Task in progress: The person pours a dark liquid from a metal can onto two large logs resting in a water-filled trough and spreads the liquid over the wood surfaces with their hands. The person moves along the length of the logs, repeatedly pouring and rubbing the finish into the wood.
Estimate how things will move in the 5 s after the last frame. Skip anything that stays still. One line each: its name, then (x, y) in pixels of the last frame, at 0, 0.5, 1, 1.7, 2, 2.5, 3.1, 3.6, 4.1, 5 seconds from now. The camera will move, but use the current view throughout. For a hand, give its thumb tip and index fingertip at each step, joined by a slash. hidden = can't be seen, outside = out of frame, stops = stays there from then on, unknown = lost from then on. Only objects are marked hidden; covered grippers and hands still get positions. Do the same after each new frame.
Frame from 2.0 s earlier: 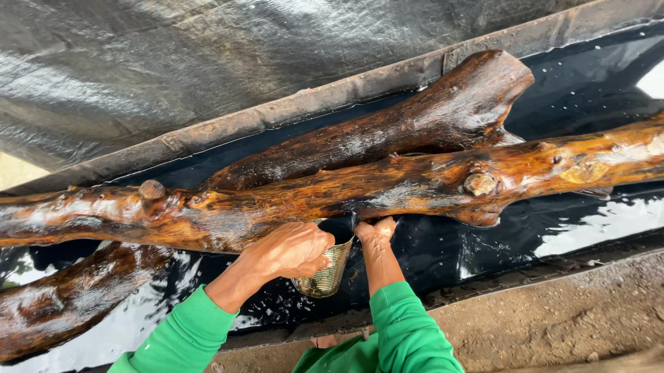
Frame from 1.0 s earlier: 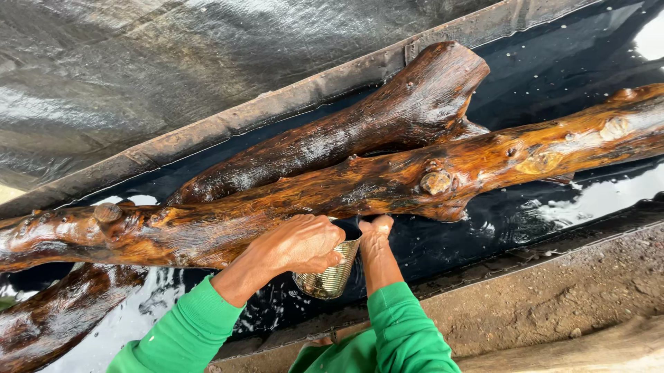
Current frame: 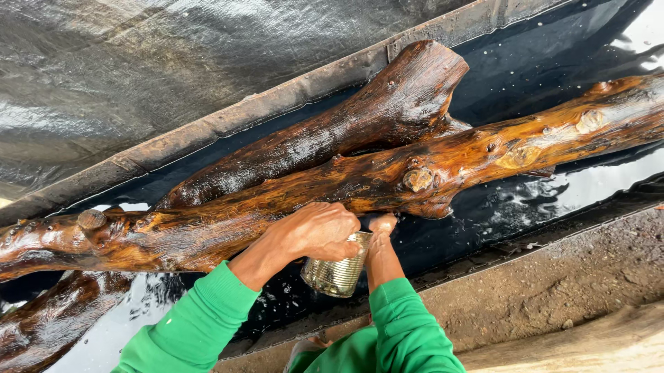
ribbed metal can: (338, 263) (295, 281) (295, 286) (258, 293) (210, 313) (152, 291) (162, 290) (181, 290) (212, 276) (309, 249)
left hand: (349, 249)/(337, 241) (303, 274)/(286, 268) (290, 279)/(280, 277) (253, 295)/(245, 295) (212, 320)/(205, 317) (158, 292)/(149, 294) (168, 284)/(159, 283) (193, 281)/(179, 278) (228, 261)/(208, 259) (327, 227)/(319, 219)
right hand: (380, 196)/(369, 186) (372, 209)/(354, 203) (378, 208)/(354, 204) (287, 242)/(284, 242) (227, 204)/(228, 189) (240, 200)/(247, 184) (231, 207)/(242, 188) (251, 243)/(242, 213) (283, 238)/(307, 210) (390, 208)/(359, 191)

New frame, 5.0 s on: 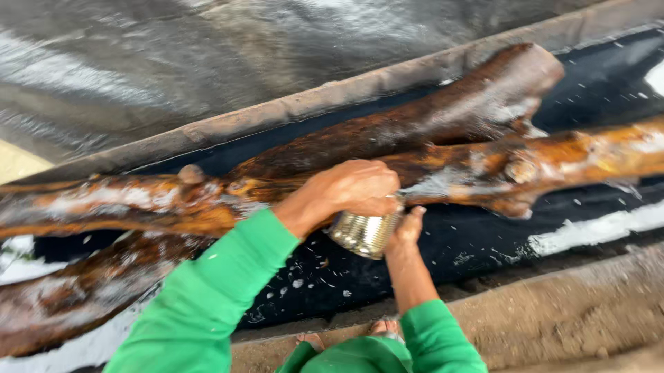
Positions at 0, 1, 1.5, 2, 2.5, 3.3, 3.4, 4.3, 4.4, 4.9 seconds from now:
ribbed metal can: (366, 227) (266, 286) (254, 290) (221, 295) (234, 269) (318, 248) (330, 244) (340, 277) (335, 282) (323, 270)
left hand: (388, 206)/(377, 201) (254, 276)/(243, 285) (247, 292)/(240, 290) (218, 299)/(209, 297) (234, 265)/(220, 262) (324, 237)/(307, 232) (339, 234)/(322, 229) (344, 289)/(335, 282) (340, 290)/(331, 285) (348, 273)/(345, 275)
right hand: (423, 207)/(392, 190) (353, 278)/(367, 264) (356, 279)/(367, 266) (338, 282)/(348, 270) (357, 223)/(335, 226) (390, 212)/(366, 201) (399, 212)/(376, 199) (446, 235)/(420, 236) (446, 240)/(422, 242) (454, 246)/(430, 247)

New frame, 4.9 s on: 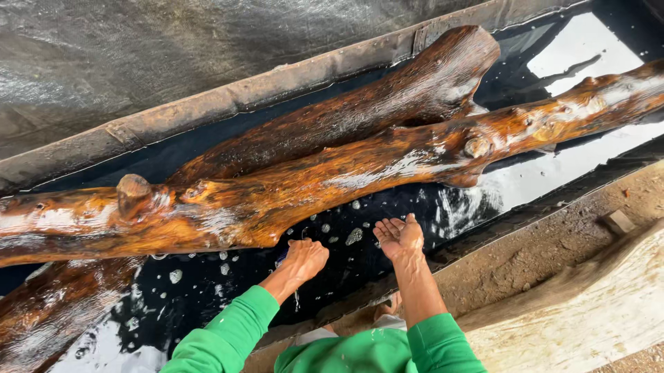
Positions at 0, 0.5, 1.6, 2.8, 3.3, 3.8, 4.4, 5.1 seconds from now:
ribbed metal can: (290, 259) (297, 261) (440, 220) (329, 260) (326, 239) (327, 254) (331, 238) (428, 218)
left hand: (317, 257)/(314, 260) (296, 262)/(290, 263) (442, 219)/(429, 218) (340, 256)/(332, 255) (337, 253)/(329, 252) (336, 259)/(330, 259) (346, 250)/(340, 249) (430, 228)/(415, 227)
right hand: (412, 216)/(390, 220) (405, 204)/(377, 202) (422, 187)/(406, 178) (428, 191)/(407, 196) (427, 190)/(417, 190) (413, 194)/(404, 195) (411, 200)/(410, 202) (460, 173)/(436, 163)

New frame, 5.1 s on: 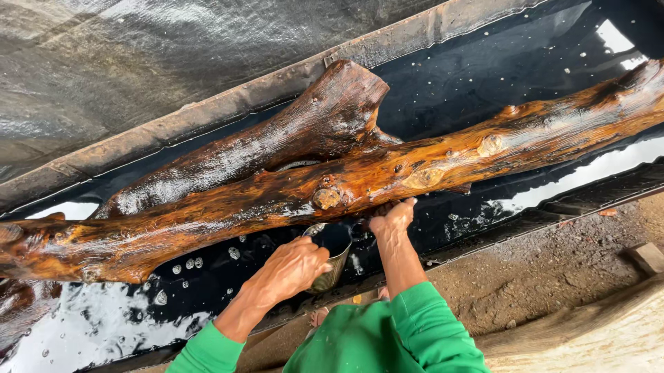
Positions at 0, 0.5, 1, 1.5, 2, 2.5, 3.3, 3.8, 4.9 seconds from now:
ribbed metal can: (328, 257) (360, 245) (378, 235) (411, 222) (416, 225) (340, 252) (362, 237) (265, 263) (278, 271)
left hand: (328, 268)/(312, 266) (364, 250)/(347, 245) (384, 231)/(367, 227) (428, 216)/(413, 209) (435, 218)/(418, 210) (367, 234)/(351, 230) (367, 256)/(359, 247) (282, 274)/(280, 271) (282, 275)/(277, 275)
right hand: (415, 197)/(393, 185) (422, 183)/(407, 164) (430, 180)/(418, 165) (451, 175)/(444, 164) (450, 185)/(436, 174) (413, 199)/(388, 191) (429, 192)/(409, 184) (425, 199)/(404, 199) (417, 191)/(418, 187)

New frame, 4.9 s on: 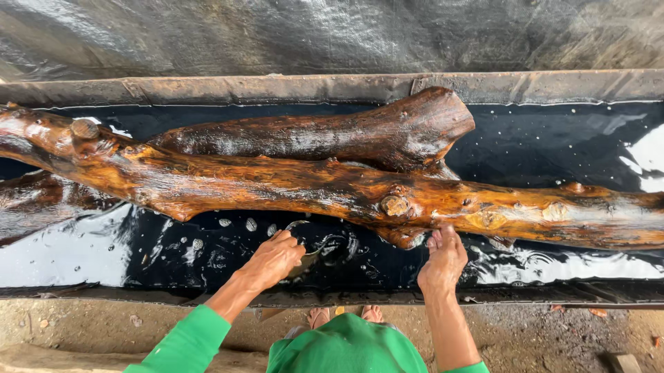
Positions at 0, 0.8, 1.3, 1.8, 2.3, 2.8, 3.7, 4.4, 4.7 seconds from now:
ribbed metal can: (296, 256) (341, 223) (346, 213) (339, 210) (340, 206) (346, 208) (345, 204) stops
left hand: (298, 261)/(293, 259) (341, 227)/(333, 225) (347, 232)/(350, 197) (356, 236)/(319, 181) (353, 233)/(322, 178) (354, 236)/(332, 181) (354, 235)/(334, 178) (346, 234)/(339, 175) (345, 232)/(342, 173)
right hand: (451, 228)/(449, 225) (352, 243)/(346, 182) (345, 248)/(338, 180) (348, 239)/(337, 180) (362, 191)/(358, 176) (366, 184)/(359, 176) (364, 184)/(358, 175) (365, 176)/(359, 175) (366, 175)/(358, 175)

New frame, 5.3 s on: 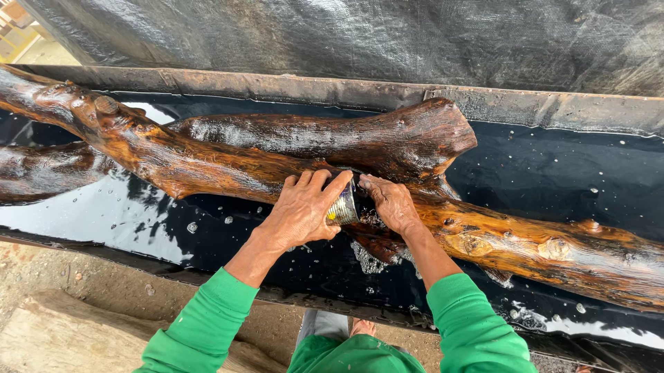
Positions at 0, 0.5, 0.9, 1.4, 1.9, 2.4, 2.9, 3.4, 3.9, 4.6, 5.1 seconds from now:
ribbed metal can: (339, 201) (348, 196) (343, 197) (291, 242) (303, 249) (298, 238) (271, 197) (299, 192) (309, 195) (310, 187) (279, 182)
left hand: (334, 233)/(348, 173) (338, 227)/(361, 168) (336, 227)/(354, 168) (290, 270)/(282, 220) (299, 271)/(297, 226) (300, 263)/(283, 219) (276, 224)/(252, 174) (301, 222)/(284, 165) (309, 225)/(297, 167) (310, 217)/(304, 159) (282, 208)/(272, 156)
right hand: (368, 183)/(362, 182) (372, 182)/(366, 176) (376, 180)/(368, 177) (370, 186)/(370, 178) (374, 186)/(372, 180) (369, 187)/(368, 178) (344, 227)/(350, 179) stops

